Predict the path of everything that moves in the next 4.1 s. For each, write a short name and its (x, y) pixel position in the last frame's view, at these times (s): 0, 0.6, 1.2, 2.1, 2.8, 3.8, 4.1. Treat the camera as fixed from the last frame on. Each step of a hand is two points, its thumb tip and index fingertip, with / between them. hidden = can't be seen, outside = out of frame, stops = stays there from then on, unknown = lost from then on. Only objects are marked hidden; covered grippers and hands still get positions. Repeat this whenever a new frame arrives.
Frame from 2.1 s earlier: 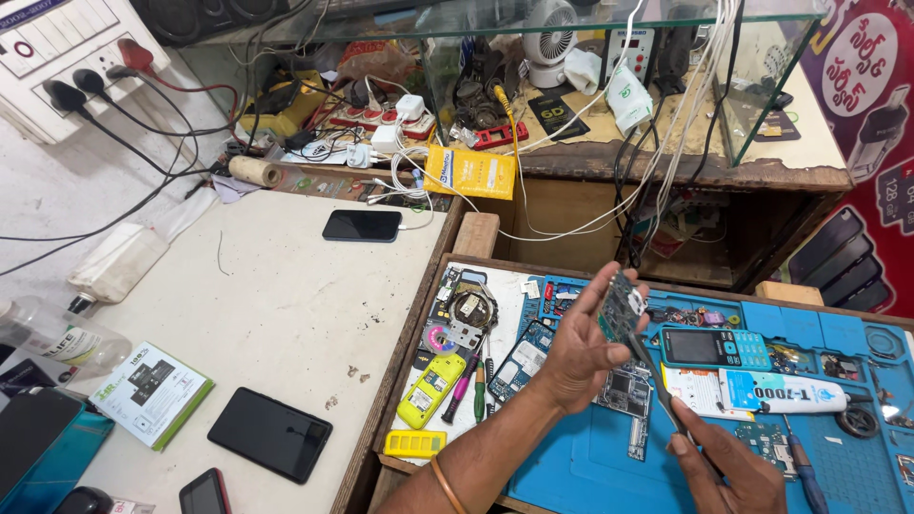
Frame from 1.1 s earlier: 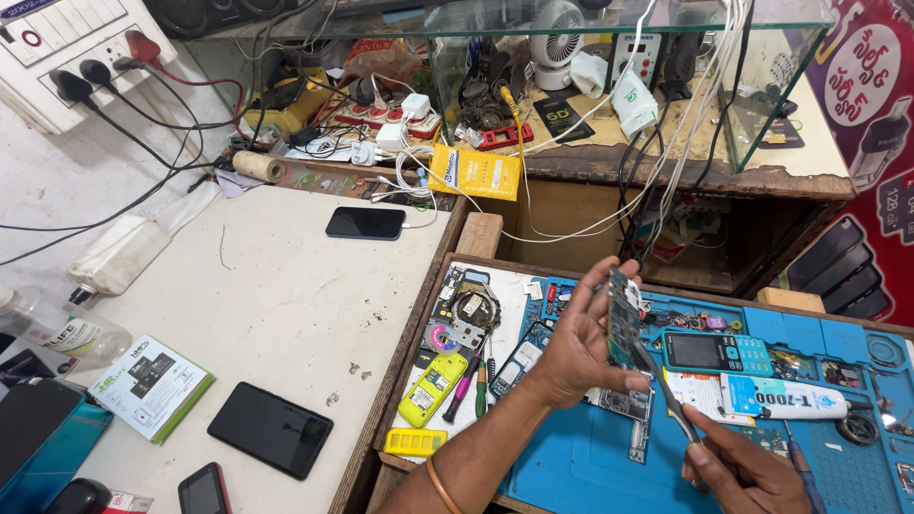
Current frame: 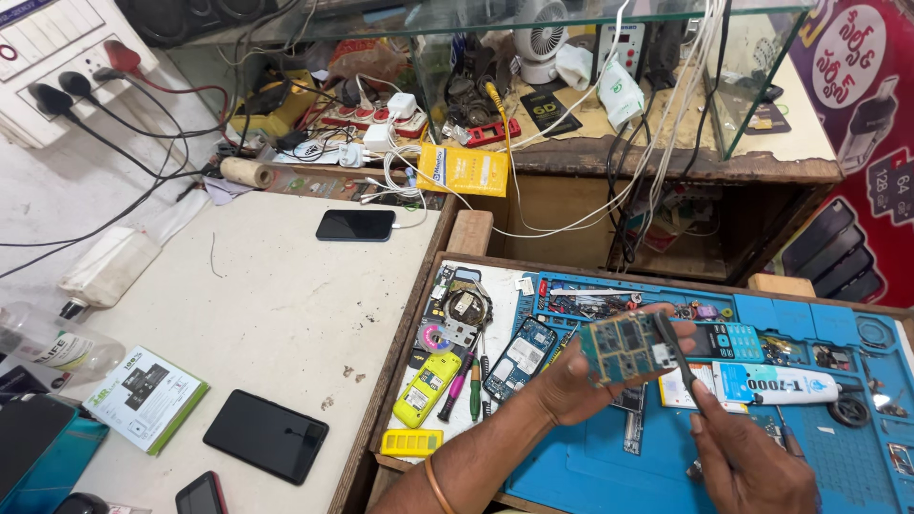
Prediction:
green phone circuit board with gold shield outlines: (628, 347) (644, 352) (632, 345) (604, 311) (633, 346) (638, 348) (627, 339)
black and white toothbrush: (691, 388) (698, 382) (689, 384) (661, 396) (667, 390) (667, 396) (722, 384)
left hand: (578, 362)/(667, 304) (606, 382)/(669, 308) (592, 367)/(660, 301) (575, 340)/(620, 270) (608, 383)/(651, 294) (606, 382)/(663, 302) (598, 378)/(652, 294)
right hand: (695, 427)/(697, 386) (700, 422)/(704, 379) (691, 431)/(696, 387) (669, 442)/(664, 398) (671, 435)/(675, 402) (684, 439)/(684, 401) (716, 422)/(727, 384)

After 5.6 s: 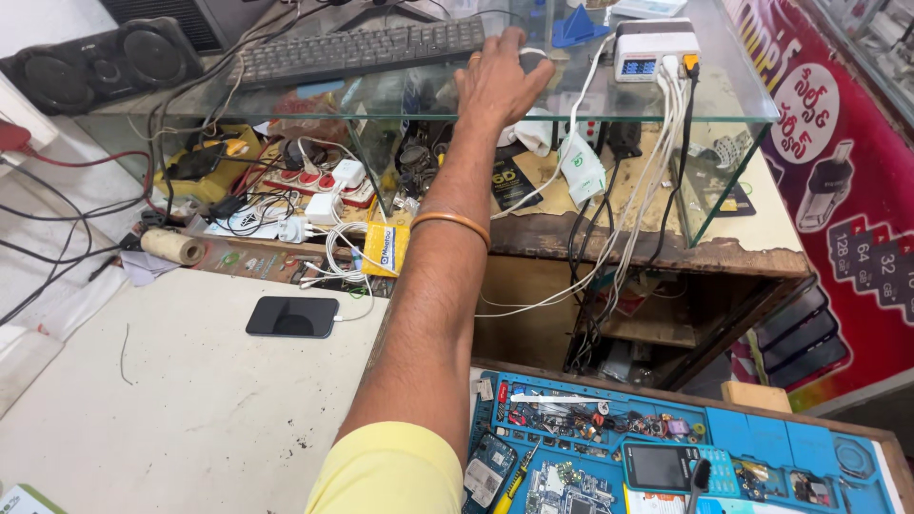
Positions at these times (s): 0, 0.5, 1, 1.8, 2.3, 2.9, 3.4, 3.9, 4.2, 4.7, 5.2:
left hand: (550, 63)/(520, 28) (568, 58)/(520, 27) (596, 200)/(578, 135) outside outside outside outside outside outside outside outside

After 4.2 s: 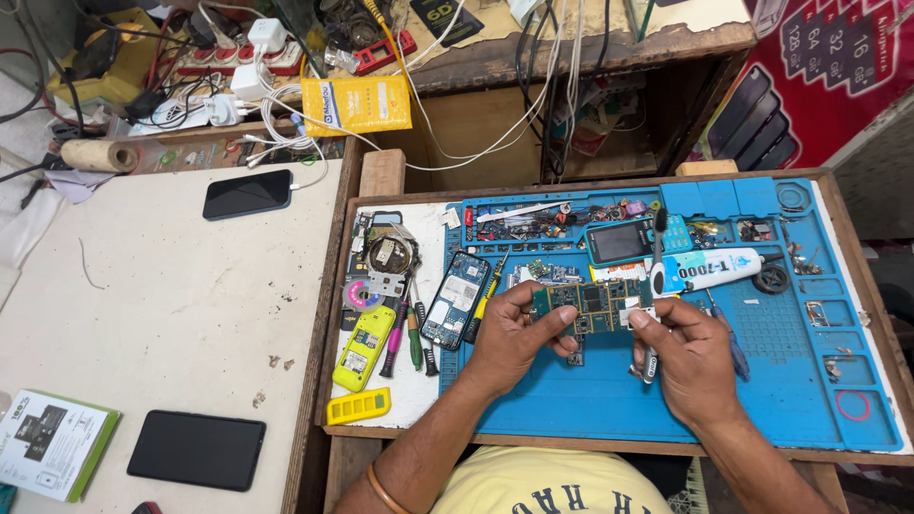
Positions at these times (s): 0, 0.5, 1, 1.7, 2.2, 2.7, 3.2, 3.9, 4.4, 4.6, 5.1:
green phone circuit board with gold shield outlines: (591, 307) (581, 293) (583, 290) (606, 317) (603, 318) (604, 319) (597, 321) (563, 326) (542, 343) stops
black and white toothbrush: (657, 286) (657, 284) (653, 284) (682, 285) (682, 278) (675, 279) (667, 282) (639, 290) (607, 323) (603, 332) (605, 339)
left hand: (568, 312)/(569, 303) (556, 302)/(558, 290) (523, 277)/(552, 288) (550, 298)/(574, 309) (555, 300)/(573, 316) (556, 302)/(583, 312) (544, 300)/(572, 311) (503, 284)/(532, 305) (507, 285)/(534, 311) (517, 290)/(539, 321) (514, 290)/(536, 322)
right hand: (636, 319)/(630, 322) (638, 316)/(630, 306) (636, 320)/(629, 315) (657, 311)/(652, 305) (650, 309)/(648, 301) (649, 307)/(641, 298) (648, 309)/(632, 297) (628, 339)/(609, 315) (595, 394)/(588, 361) (591, 404)/(588, 375) (591, 401)/(603, 386)

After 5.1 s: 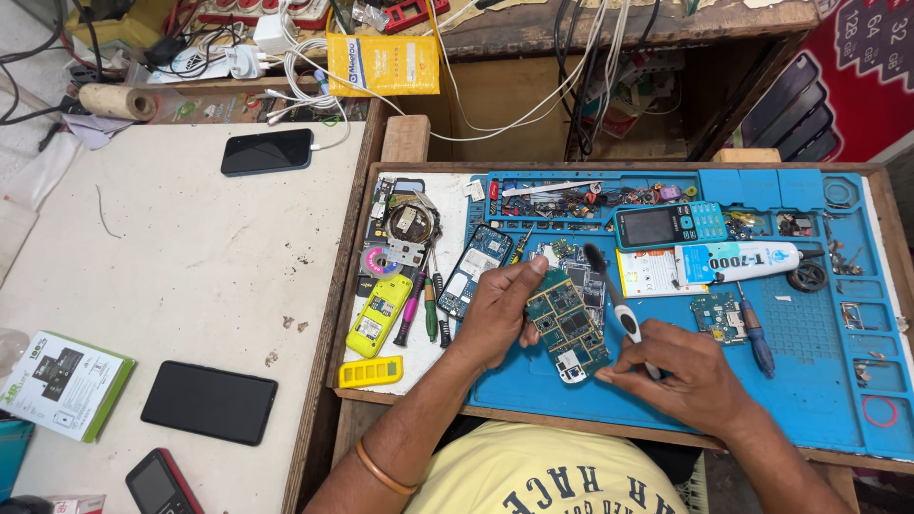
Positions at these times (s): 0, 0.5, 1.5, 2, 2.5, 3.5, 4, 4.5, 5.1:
green phone circuit board with gold shield outlines: (566, 324) (563, 322) (586, 271) (600, 271) (601, 273) (598, 276) (585, 284) (587, 284) (580, 278)
black and white toothbrush: (627, 320) (627, 313) (679, 268) (682, 265) (682, 266) (676, 270) (661, 275) (661, 271) (678, 266)
left hand: (538, 264)/(557, 298) (535, 255)/(552, 292) (519, 254)/(552, 262) (527, 261)/(562, 265) (532, 262)/(567, 268) (527, 263)/(561, 274) (518, 270)/(551, 278) (516, 272)/(546, 286) (525, 279)/(551, 288)
right hand: (607, 381)/(621, 367) (607, 375)/(605, 339) (649, 314)/(648, 294) (662, 304)/(654, 293) (665, 304)/(656, 299) (660, 309)/(650, 304) (649, 318)/(639, 312) (650, 316)/(639, 306) (661, 305)/(646, 289)

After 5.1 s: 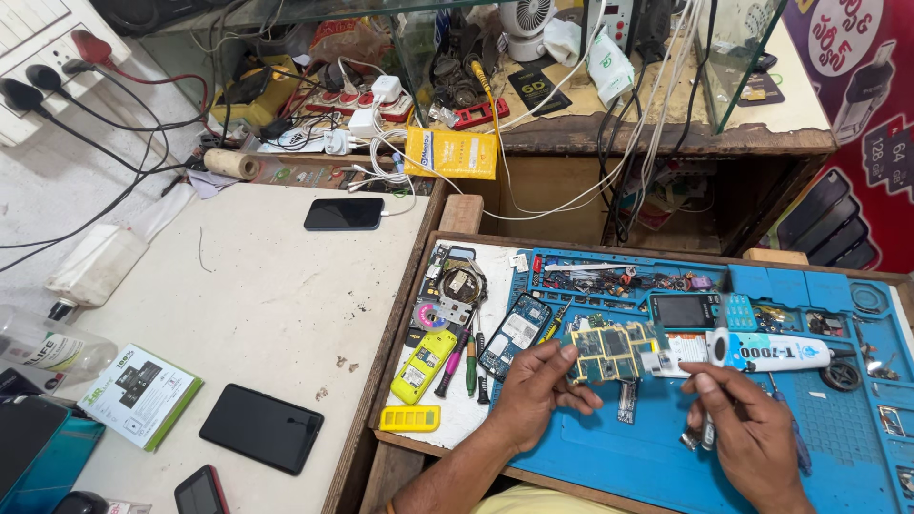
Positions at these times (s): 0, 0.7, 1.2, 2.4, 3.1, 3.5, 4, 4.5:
green phone circuit board with gold shield outlines: (621, 353) (600, 320) (613, 330) (599, 320) (612, 332) (594, 317) (598, 320) (601, 321)
black and white toothbrush: (718, 353) (650, 378) (642, 384) (637, 389) (638, 392) (635, 392) (635, 389) (642, 378)
right hand: (701, 389)/(686, 371) (665, 408)/(659, 372) (653, 417)/(649, 382) (648, 420)/(644, 384) (643, 420)/(642, 389) (640, 424)/(639, 389) (643, 418)/(642, 385) (650, 412)/(648, 377)

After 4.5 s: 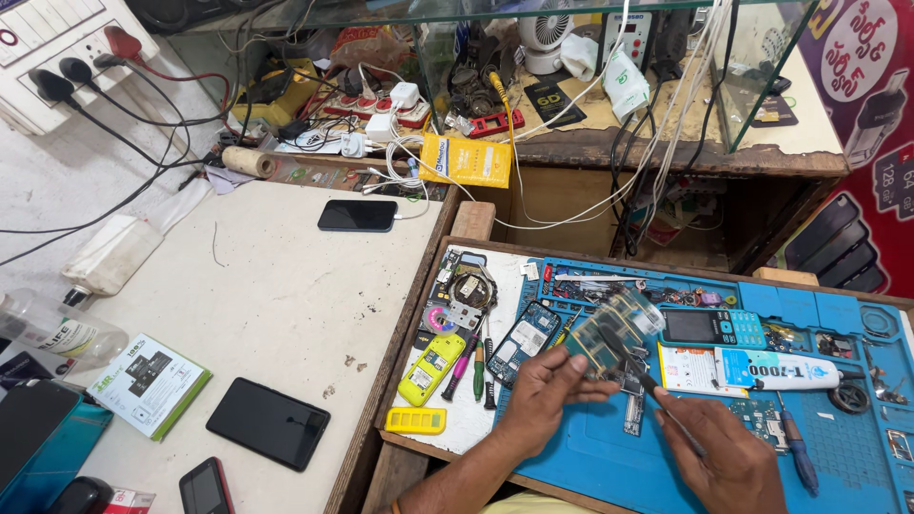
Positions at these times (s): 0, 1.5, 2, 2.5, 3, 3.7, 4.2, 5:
black and white toothbrush: (654, 390) (671, 382) (674, 379) (647, 403) (673, 393) (687, 376) (640, 404) (660, 394)
left hand: (576, 355)/(598, 353) (570, 352)/(596, 351) (564, 348)/(588, 347) (575, 354)/(596, 351) (580, 358)/(602, 357) (562, 345)/(584, 349) (561, 343)/(582, 347) (581, 359)/(604, 358)
right hand: (661, 425)/(660, 389) (676, 419)/(684, 378) (698, 415)/(682, 381) (656, 437)/(651, 398) (675, 423)/(672, 388) (687, 425)/(677, 392) (667, 437)/(656, 403) (671, 429)/(660, 394)

